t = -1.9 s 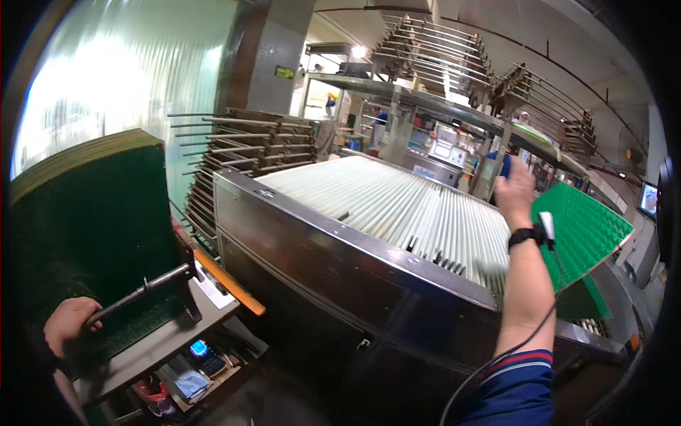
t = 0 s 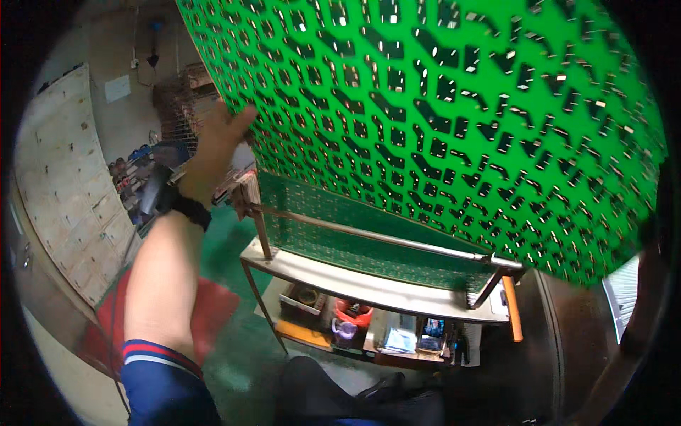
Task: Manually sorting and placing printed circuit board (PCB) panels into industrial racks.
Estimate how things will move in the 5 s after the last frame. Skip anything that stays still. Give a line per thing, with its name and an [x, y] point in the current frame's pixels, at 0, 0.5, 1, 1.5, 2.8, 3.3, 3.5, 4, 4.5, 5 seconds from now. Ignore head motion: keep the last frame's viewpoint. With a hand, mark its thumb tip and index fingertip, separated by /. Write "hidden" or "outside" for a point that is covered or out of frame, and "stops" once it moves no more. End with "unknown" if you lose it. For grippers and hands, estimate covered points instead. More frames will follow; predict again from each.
green PCB panel: [436, 117] [405, 121] [418, 141] [398, 188] [415, 187] stops
left hand: [254, 106]/[246, 98] [267, 138]/[264, 135] [254, 143]/[250, 138] [244, 133]/[237, 136] [430, 255]/[412, 246] [420, 251]/[413, 242] [418, 250]/[413, 241] [423, 248]/[413, 241] [424, 250]/[413, 243] [410, 248]/[405, 241]

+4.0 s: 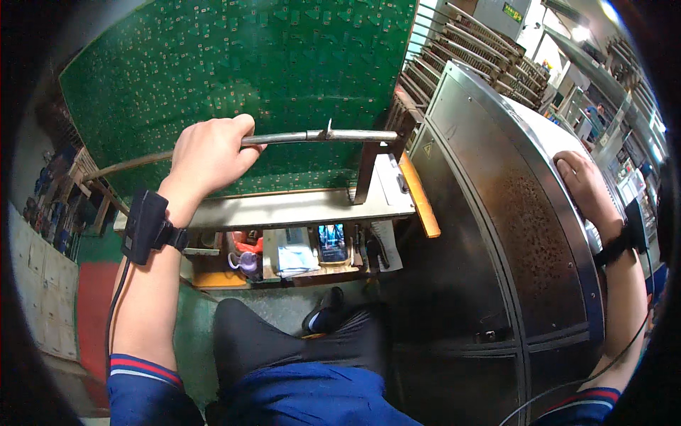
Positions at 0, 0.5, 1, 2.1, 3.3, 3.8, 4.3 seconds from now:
left hand: [253, 146]/[237, 143] [254, 148]/[237, 144] [238, 151]/[228, 145] [244, 153]/[236, 142] [277, 160]/[258, 149] unknown

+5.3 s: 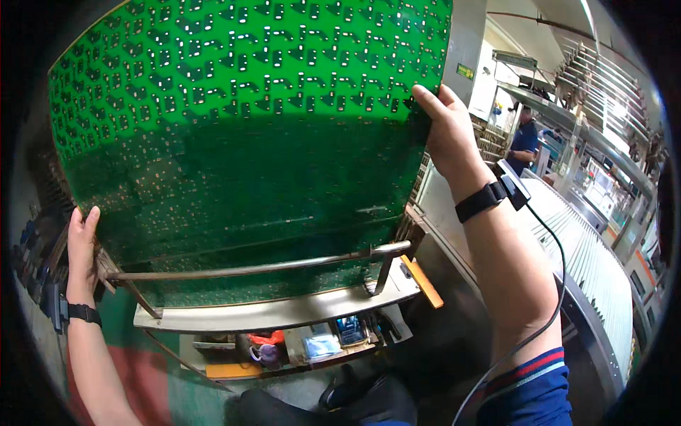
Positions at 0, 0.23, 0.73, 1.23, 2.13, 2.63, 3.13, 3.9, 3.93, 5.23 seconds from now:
green PCB panel: [255, 133] [249, 138] [264, 203] stops
small metal ring clip: [372, 250] [372, 250] [372, 250] [372, 250] [372, 250] [363, 250] [353, 250] [388, 257] stops
left hand: [95, 208]/[97, 200] [91, 211]/[94, 203] [90, 201]/[88, 201] [163, 243]/[160, 227] [352, 257]/[342, 253] [353, 258]/[341, 253] [356, 260]/[341, 257] [359, 268]/[334, 260] [369, 264]/[343, 257] [345, 267]/[325, 266]
right hand: [417, 84]/[410, 82] [417, 82]/[410, 79] [466, 127]/[464, 129] [543, 209]/[548, 206] [395, 243]/[401, 232] [358, 250]/[379, 247] [360, 241]/[366, 234] [541, 227]/[541, 218] [541, 229]/[540, 219] [525, 238]/[521, 234]

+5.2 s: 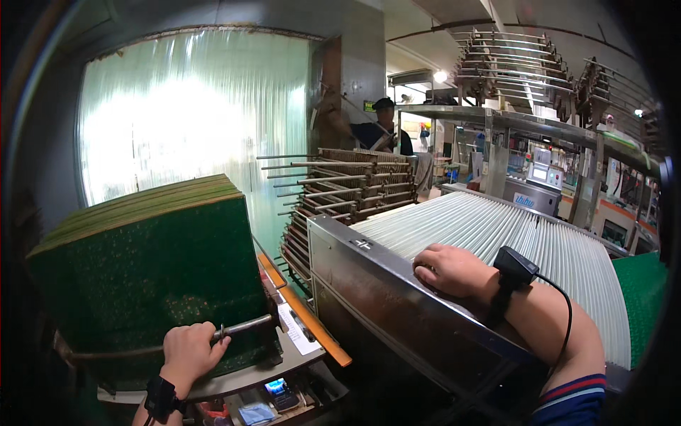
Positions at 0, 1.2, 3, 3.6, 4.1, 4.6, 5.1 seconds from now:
green PCB panel: [641, 304] [641, 304] hidden hidden hidden [69, 277] [112, 251]
left hand: [226, 341]/[208, 342] [241, 346]/[221, 346] [230, 341]/[217, 330] [218, 316]/[206, 293] [33, 195]/[32, 176] [34, 292]/[34, 280] [43, 298]/[44, 292]
right hand: [419, 271]/[420, 266] [432, 276]/[437, 276] unknown

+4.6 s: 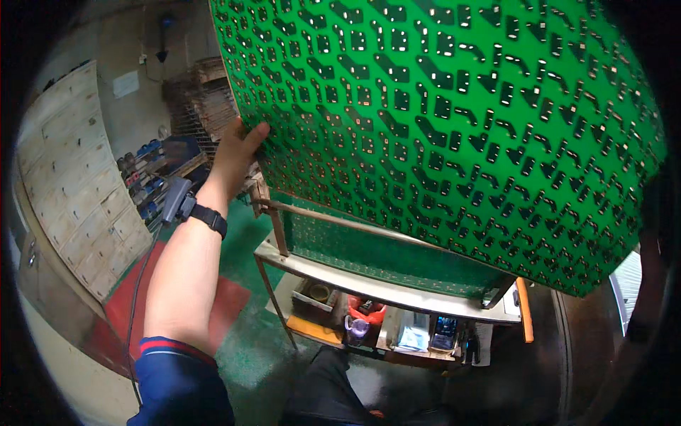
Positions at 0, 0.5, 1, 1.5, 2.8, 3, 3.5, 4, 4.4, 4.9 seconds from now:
green PCB panel: [442, 128] [435, 130] [439, 154] [419, 173] [416, 167] stops
left hand: [265, 122]/[264, 112] [264, 134]/[265, 130] [262, 137]/[262, 134] [277, 133]/[272, 130] [259, 243]/[259, 222] [278, 252]/[271, 229] [281, 249]/[273, 225] [281, 242]/[272, 221] [284, 239]/[276, 222] [287, 234]/[279, 218]

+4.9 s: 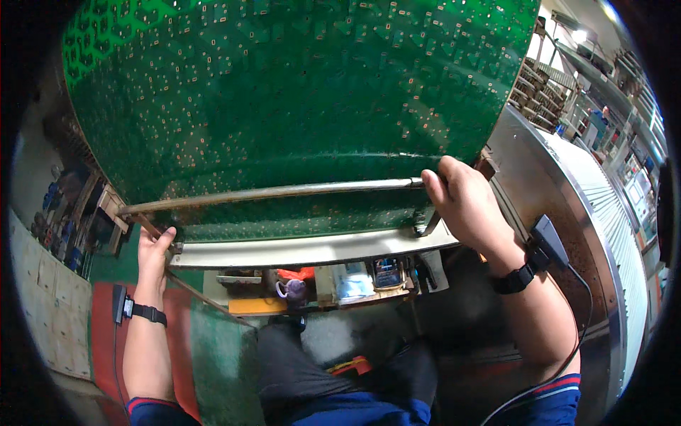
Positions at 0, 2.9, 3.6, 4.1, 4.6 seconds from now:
green PCB panel: [298, 106] [272, 98] [260, 110] [293, 117] [277, 127]

